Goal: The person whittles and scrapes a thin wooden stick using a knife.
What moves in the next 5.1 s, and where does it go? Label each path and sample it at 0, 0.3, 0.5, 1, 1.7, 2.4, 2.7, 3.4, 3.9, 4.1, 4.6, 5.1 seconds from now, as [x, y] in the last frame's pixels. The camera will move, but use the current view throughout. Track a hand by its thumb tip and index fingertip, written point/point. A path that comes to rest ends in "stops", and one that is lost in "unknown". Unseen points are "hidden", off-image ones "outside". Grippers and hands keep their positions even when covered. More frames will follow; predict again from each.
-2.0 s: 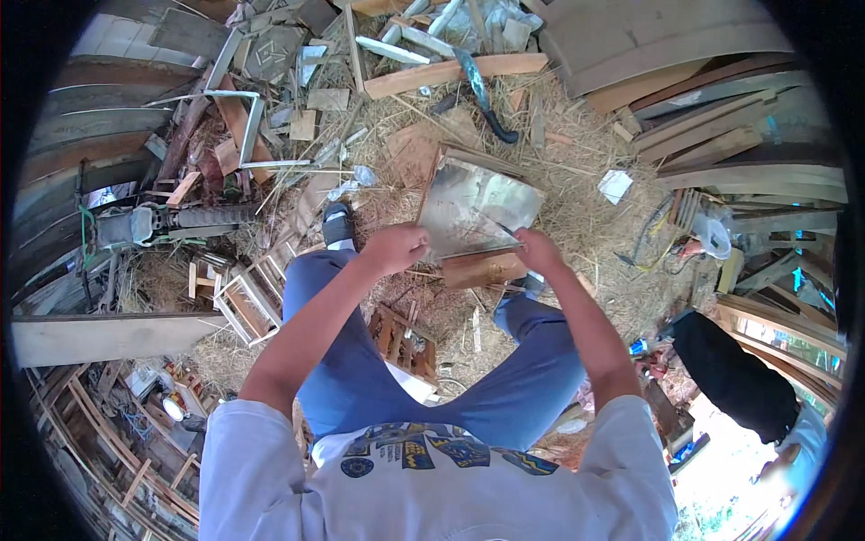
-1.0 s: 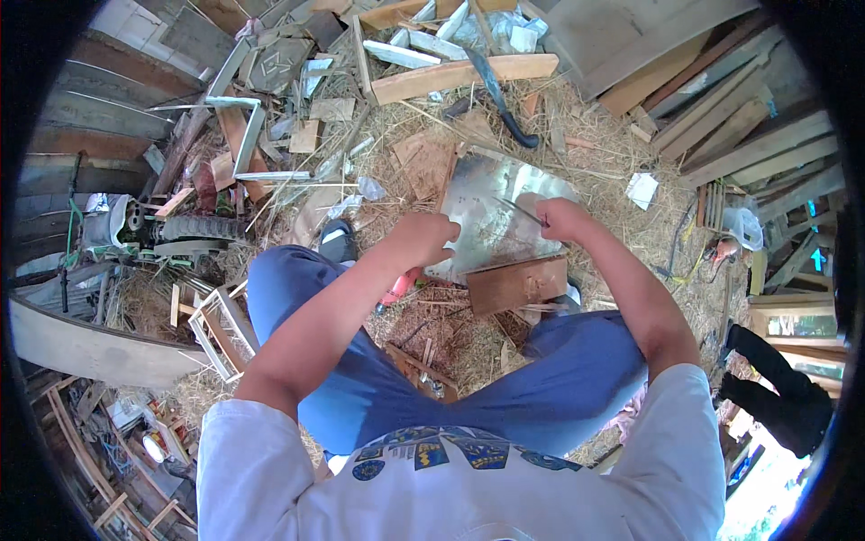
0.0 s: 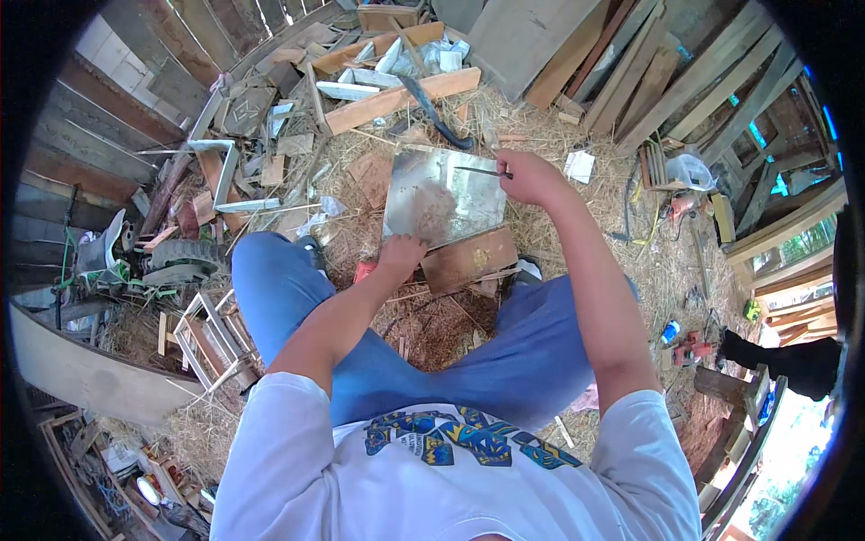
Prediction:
knife with dark handle: [487, 172] [487, 166] [491, 168] [498, 167] [508, 163] [520, 115] [488, 101] [453, 57] [467, 62] [473, 67] [454, 81] [507, 28]
thin wooden stick: hidden hidden [441, 235] [436, 200] [392, 186] [370, 129] [329, 119] [359, 56] [379, 54] [391, 55] [388, 59] [384, 54]
left hand: [413, 259]/[419, 250] [406, 267]/[412, 246] [406, 245]/[407, 242] [410, 189]/[405, 185] [386, 147]/[375, 147] [282, 47]/[298, 49] [238, 51]/[262, 43] [271, 17]/[284, 13] [315, 43]/[333, 44] [363, 48]/[381, 54] [382, 56]/[397, 50] [383, 51]/[399, 43]
right hand: [504, 181]/[504, 171] [507, 174]/[503, 165] [512, 175]/[508, 166] [514, 178]/[516, 167] [518, 177]/[523, 171] [513, 134]/[518, 133] [472, 142]/[477, 145] [449, 91]/[444, 101] [450, 93]/[454, 99] [453, 95]/[458, 101] [455, 95]/[454, 106] [497, 63]/[496, 59]

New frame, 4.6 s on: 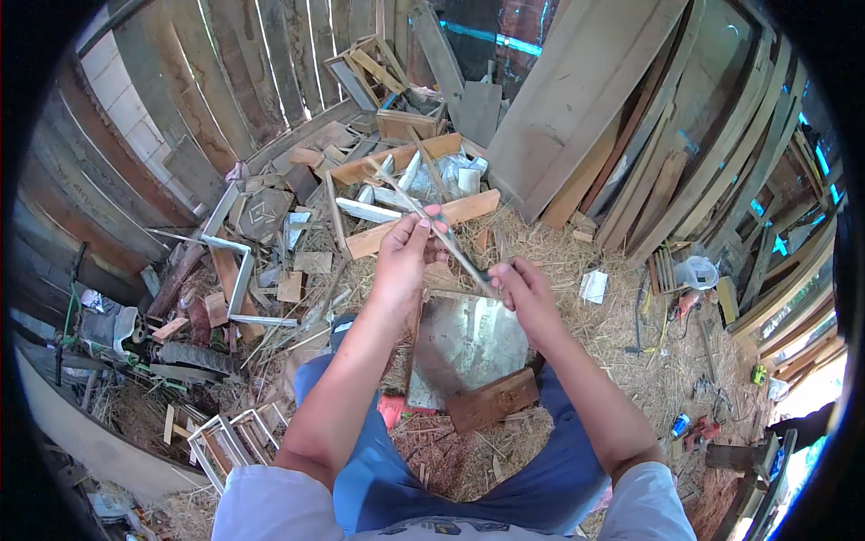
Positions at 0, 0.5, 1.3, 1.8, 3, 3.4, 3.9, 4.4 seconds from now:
knife with dark handle: [497, 252] [555, 196] [504, 208] [492, 255] [492, 257] [504, 254] [541, 228] [530, 232]
thin wooden stick: [430, 222] [430, 224] [465, 229] [490, 240] [514, 245] [525, 242] [533, 256] [522, 261]
left hand: [425, 220]/[439, 210] [430, 223]/[445, 210] [456, 247]/[466, 259] [472, 273]/[477, 289] [496, 284]/[497, 306] [508, 281]/[506, 301] [509, 292]/[508, 312] [500, 295]/[501, 317]
right hand: [499, 269]/[496, 278] [545, 241]/[541, 230] [515, 233]/[520, 236] [498, 270]/[513, 275] [513, 249]/[520, 267] [526, 242]/[531, 259] [561, 242]/[558, 239] [547, 244]/[546, 244]

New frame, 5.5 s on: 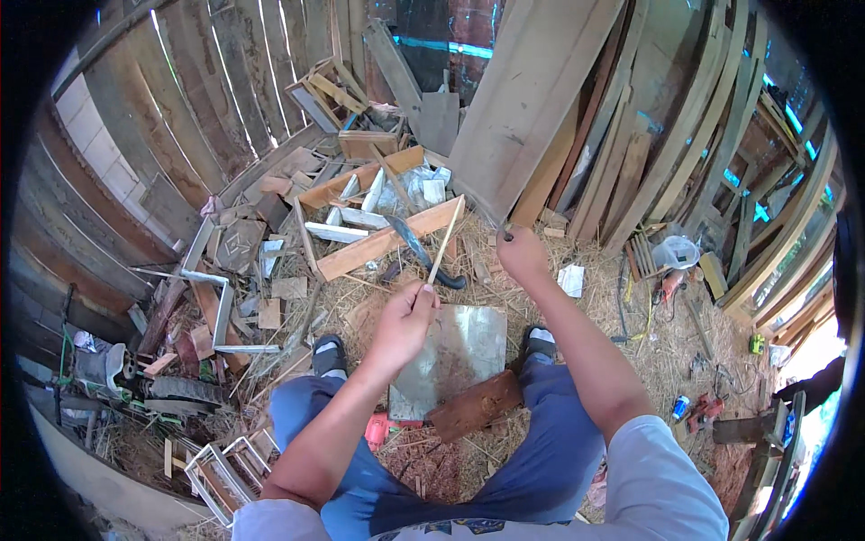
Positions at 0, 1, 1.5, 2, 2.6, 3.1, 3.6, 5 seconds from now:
knife with dark handle: [489, 216] [452, 269] [487, 230] [462, 240] [471, 244] [454, 270] [543, 199] [468, 233]
thin wooden stick: [443, 248] [464, 249] [467, 256] [452, 259] [455, 249] [460, 248] [467, 260] [454, 243]
left hand: [430, 287]/[434, 304] [449, 296]/[449, 309] [451, 297]/[448, 312] [440, 294]/[442, 310] [438, 285]/[442, 306] [448, 290]/[447, 304] [456, 307]/[458, 314] [438, 286]/[441, 297]
right hand: [499, 235]/[505, 244] [464, 254]/[475, 267] [500, 242]/[500, 244] [481, 257]/[484, 255] [480, 251]/[485, 254] [463, 253]/[475, 268] [541, 220]/[545, 232] [490, 243]/[488, 240]

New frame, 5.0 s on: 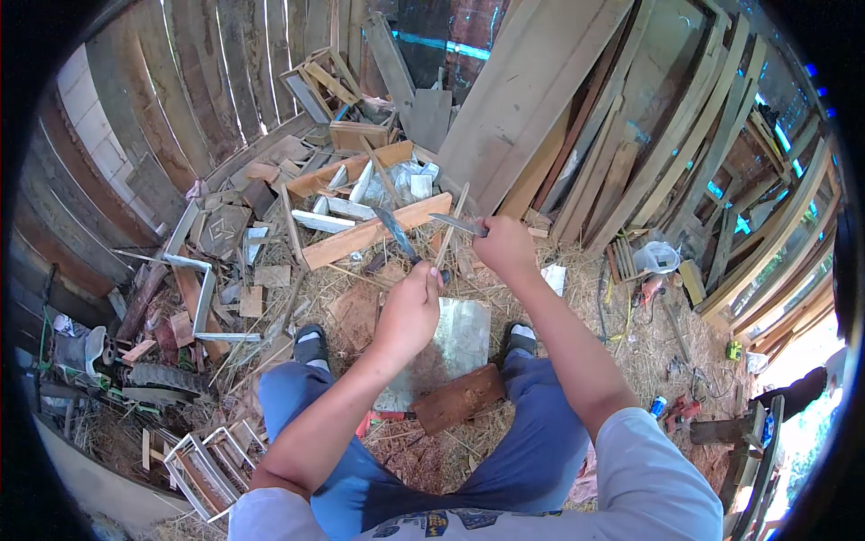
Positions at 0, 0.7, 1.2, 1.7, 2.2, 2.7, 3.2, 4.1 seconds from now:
knife with dark handle: [461, 225] [451, 240] [426, 253] [456, 218] [475, 202] [423, 253] [453, 221] [429, 248]
left hand: [433, 272]/[435, 284] [416, 278]/[419, 291] [428, 279]/[424, 288] [428, 287]/[428, 299] [427, 287]/[432, 306] [425, 278]/[430, 297] [436, 288]/[431, 298] [433, 282]/[427, 290]
right hand: [482, 235]/[479, 232] [464, 243]/[466, 244] [449, 238]/[459, 254] [477, 241]/[474, 232] [486, 225]/[489, 225] [448, 259]/[446, 252] [478, 229]/[477, 226] [453, 245]/[456, 246]

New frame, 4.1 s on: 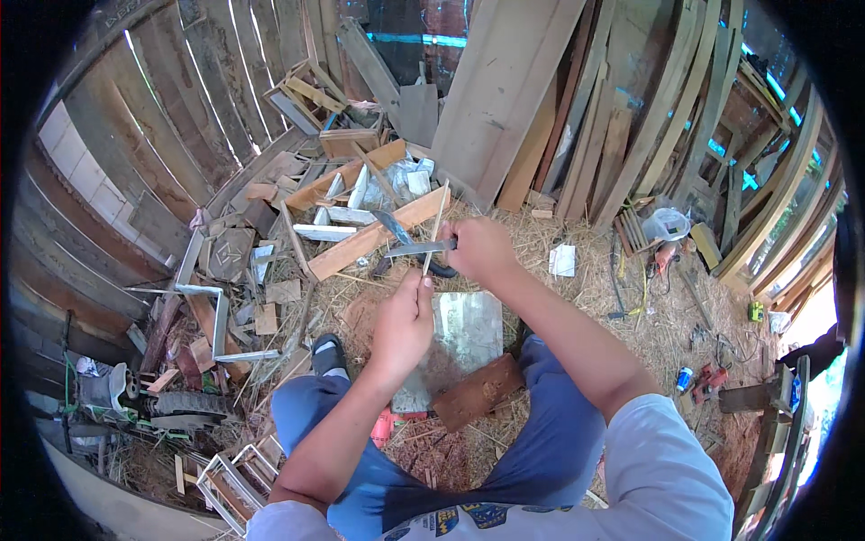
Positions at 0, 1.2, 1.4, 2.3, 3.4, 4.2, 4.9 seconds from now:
knife with dark handle: [423, 248] [466, 201] [453, 220] [451, 224] [461, 204] [420, 256] [434, 243]
thin wooden stick: [435, 233] [454, 243] [446, 242] [433, 239] [446, 248] [435, 238] [442, 234]
left hand: [427, 282]/[423, 290] [440, 294]/[440, 304] [435, 294]/[435, 305] [427, 288]/[429, 301] [439, 300]/[434, 306] [428, 285]/[425, 299] [432, 284]/[431, 294]
right hand: [447, 241]/[451, 241] [484, 216]/[484, 217] [479, 225]/[479, 223] [465, 235]/[465, 233] [482, 220]/[483, 218] [449, 252]/[447, 250] [456, 242]/[459, 242]

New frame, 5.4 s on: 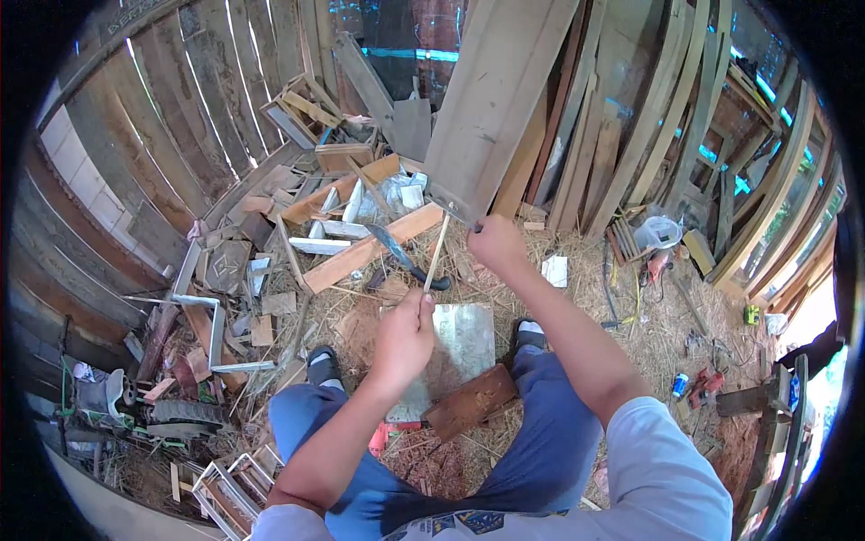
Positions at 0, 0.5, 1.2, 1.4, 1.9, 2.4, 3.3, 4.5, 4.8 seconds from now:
knife with dark handle: [459, 214] [479, 213] [451, 221] [488, 202] [423, 253] [427, 256] [424, 260] [454, 233] [419, 257]
thin wooden stick: [437, 253] [443, 259] [440, 258] [471, 265] [432, 246] [440, 245] [432, 247] stops
left hand: [427, 299]/[425, 310] [430, 306]/[428, 314] [435, 306]/[431, 312] [450, 315]/[446, 322] [423, 291]/[429, 301] [430, 298]/[430, 296] [425, 293]/[421, 296] [411, 283]/[419, 299] [414, 290]/[421, 302]
right hand: [474, 233]/[476, 233] [490, 227]/[496, 230] [462, 237]/[463, 236] [488, 217]/[494, 222] [444, 256]/[447, 253] [451, 249]/[461, 253] [451, 262]/[451, 262] [464, 243]/[468, 244] [441, 262]/[440, 259]

